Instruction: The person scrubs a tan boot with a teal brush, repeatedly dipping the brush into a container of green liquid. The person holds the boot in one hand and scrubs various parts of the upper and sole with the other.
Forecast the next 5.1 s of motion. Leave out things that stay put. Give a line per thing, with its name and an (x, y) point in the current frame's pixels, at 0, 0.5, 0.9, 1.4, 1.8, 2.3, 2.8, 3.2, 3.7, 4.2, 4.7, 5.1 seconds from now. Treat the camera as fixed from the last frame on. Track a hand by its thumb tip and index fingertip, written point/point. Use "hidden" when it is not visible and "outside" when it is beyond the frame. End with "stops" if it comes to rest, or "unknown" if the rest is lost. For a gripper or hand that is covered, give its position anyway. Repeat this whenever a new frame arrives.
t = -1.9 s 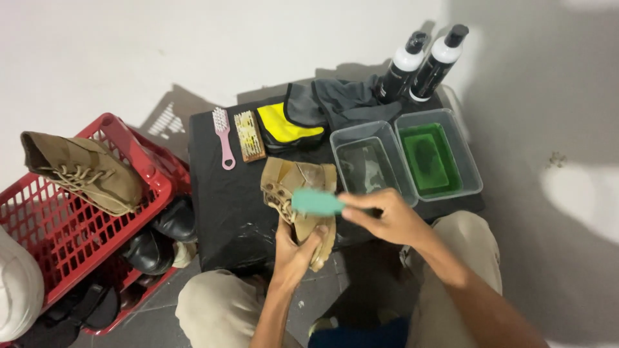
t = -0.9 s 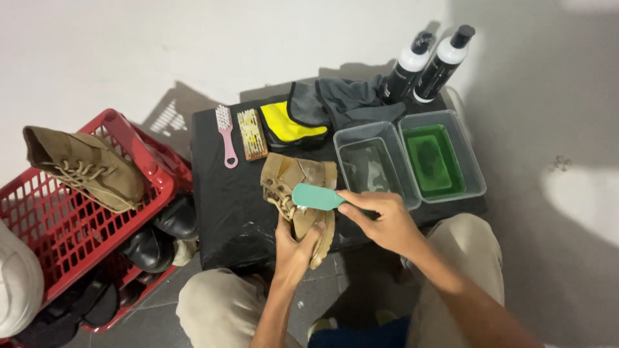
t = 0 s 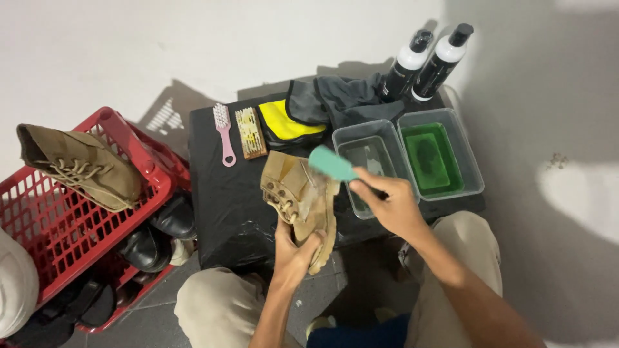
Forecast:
tan lace-up boot: (302, 203) (289, 199) (285, 203) (285, 202) (285, 203) (286, 199) (298, 196) (304, 200) (302, 200) (297, 199) (290, 196) (291, 198)
teal scrub brush: (345, 171) (389, 142) (363, 163) (349, 168) (352, 172) (377, 163) (333, 131) (301, 184) (305, 168) (306, 164) (291, 210) (302, 182)
left hand: (321, 230)/(305, 199) (313, 230)/(292, 201) (311, 229)/(288, 200) (312, 231)/(290, 201) (311, 229)/(289, 201) (303, 224)/(291, 200) (312, 223)/(301, 197) (317, 228)/(297, 206) (313, 228)/(298, 207) (310, 225)/(297, 204) (303, 218)/(293, 206) (304, 218)/(295, 199)
right hand: (355, 189)/(354, 168) (385, 163)/(396, 145) (365, 180)/(365, 161) (356, 188)/(354, 172) (360, 193)/(356, 183) (383, 175)/(385, 163) (350, 145)/(339, 144) (316, 198)/(305, 177) (317, 184)/(309, 165) (321, 177)/(312, 160) (310, 219)/(299, 200) (321, 192)/(311, 179)

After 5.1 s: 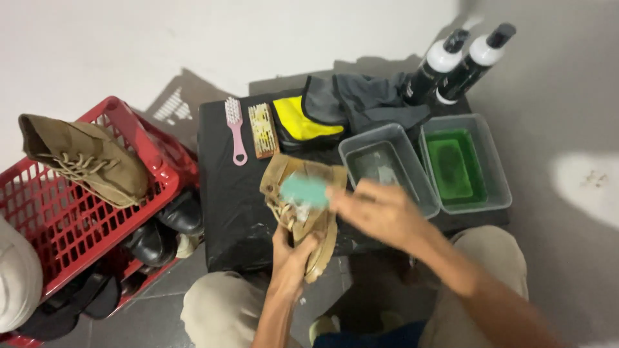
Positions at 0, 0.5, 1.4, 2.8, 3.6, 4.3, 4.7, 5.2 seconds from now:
tan lace-up boot: (307, 208) (307, 208) (303, 206) (307, 208) (321, 215) (324, 215) (328, 214) (326, 226)
teal scrub brush: (320, 194) (323, 203) (351, 181) (336, 187) (335, 194) (332, 200) (349, 170) (342, 211)
left hand: (321, 232)/(310, 209) (322, 235)/(311, 209) (323, 235)/(306, 206) (325, 235)/(310, 202) (335, 242)/(326, 206) (338, 245)/(327, 209) (340, 245)/(328, 209) (338, 253)/(333, 222)
right hand: (340, 205)/(332, 192) (341, 217)/(335, 202) (366, 183)/(359, 188) (349, 200)/(340, 183) (351, 200)/(338, 194) (347, 205)/(340, 190) (360, 177)/(356, 164) (357, 214)/(346, 202)

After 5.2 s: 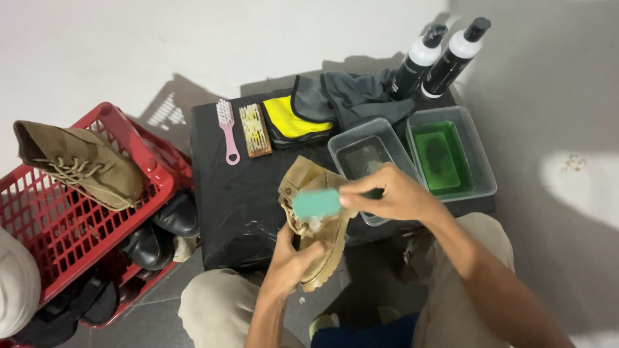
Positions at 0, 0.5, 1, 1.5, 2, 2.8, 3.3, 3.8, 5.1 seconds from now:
tan lace-up boot: (316, 217) (315, 212) (310, 205) (284, 204) (294, 205) (286, 205) (281, 203) (310, 207) (306, 208)
teal scrub brush: (331, 201) (327, 211) (322, 214) (327, 187) (339, 161) (327, 187) (316, 176) (334, 155) (352, 166)
left hand: (328, 241)/(323, 214) (324, 243)/(319, 222) (320, 237)/(314, 216) (303, 232)/(295, 210) (314, 238)/(296, 208) (319, 235)/(299, 208) (312, 229)/(277, 203) (337, 238)/(316, 209) (323, 239)/(314, 211)
right hand: (344, 203)/(334, 193) (342, 211)/(334, 208) (334, 214)/(327, 204) (342, 189)/(334, 190) (352, 169)/(355, 190) (339, 195)/(357, 229) (332, 186)/(335, 218) (345, 158)/(356, 191) (368, 171)/(371, 192)

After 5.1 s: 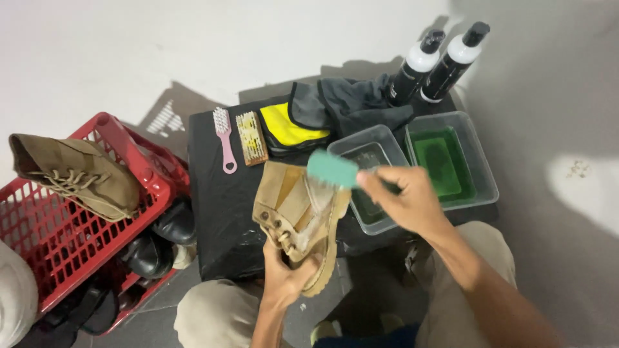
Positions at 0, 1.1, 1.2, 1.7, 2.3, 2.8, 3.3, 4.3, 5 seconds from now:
teal scrub brush: (348, 175) (338, 184) (336, 202) (334, 188) (335, 179) (332, 196) (345, 186) (347, 188) (350, 185)
left hand: (319, 250)/(311, 220) (312, 245)/(299, 213) (311, 249)/(296, 217) (329, 244)/(307, 208) (330, 243)/(321, 220) (324, 240)/(317, 216) (329, 239)/(323, 215) (335, 245)/(331, 228) (337, 244)/(336, 224)
right hand: (364, 181)/(368, 201) (351, 187)/(376, 210) (346, 207)/(372, 226) (343, 192)/(374, 215) (346, 195)/(342, 192) (337, 221)/(329, 194) (358, 193)/(365, 218) (353, 191)/(381, 225) (362, 191)/(381, 219)

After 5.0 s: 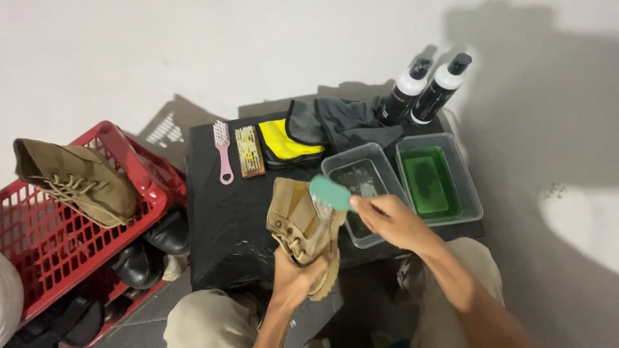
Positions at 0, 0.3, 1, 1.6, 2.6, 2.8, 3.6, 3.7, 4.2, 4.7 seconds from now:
tan lace-up boot: (306, 228) (303, 229) (307, 230) (310, 234) (316, 239) (316, 235) (314, 234) stops
teal scrub brush: (342, 198) (335, 208) (340, 191) (343, 191) (356, 221) (350, 231) (350, 232) (357, 212) (351, 208) (349, 228)
left hand: (328, 255)/(328, 235) (327, 251)/(326, 235) (330, 256)/(327, 239) (332, 263)/(329, 260) (335, 270)/(334, 246) (336, 264)/(335, 255) (338, 261)/(327, 227) (342, 262)/(317, 221) (339, 260)/(329, 230) (328, 267)/(328, 243)
right hand: (353, 204)/(371, 231) (345, 211)/(366, 240) (349, 194)/(367, 227) (354, 194)/(374, 228) (366, 223)/(397, 246) (367, 234)/(377, 253) (362, 233)/(387, 256) (374, 218)/(383, 245) (360, 215)/(367, 241) (359, 231)/(374, 250)

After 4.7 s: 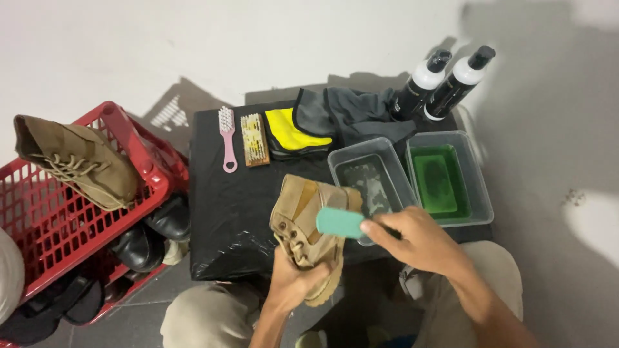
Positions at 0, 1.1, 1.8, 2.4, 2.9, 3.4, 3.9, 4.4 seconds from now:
tan lace-up boot: (313, 228) (312, 214) (317, 215) (310, 223) (313, 219) (319, 224) stops
teal scrub brush: (354, 225) (345, 209) (354, 187) (332, 220) (339, 196) (330, 228) (338, 217) (333, 217)
left hand: (330, 264)/(331, 240) (333, 241)/(333, 227) (340, 245)/(337, 222) (339, 242)/(335, 216) (341, 245)/(336, 220) (345, 251)/(340, 227) stops
right hand: (364, 229)/(378, 250) (354, 218)/(360, 242) (366, 194)/(379, 231) (339, 232)/(344, 251) (352, 209)/(363, 231) (342, 238)/(342, 259) (351, 224)/(354, 249) (345, 223)/(360, 251)

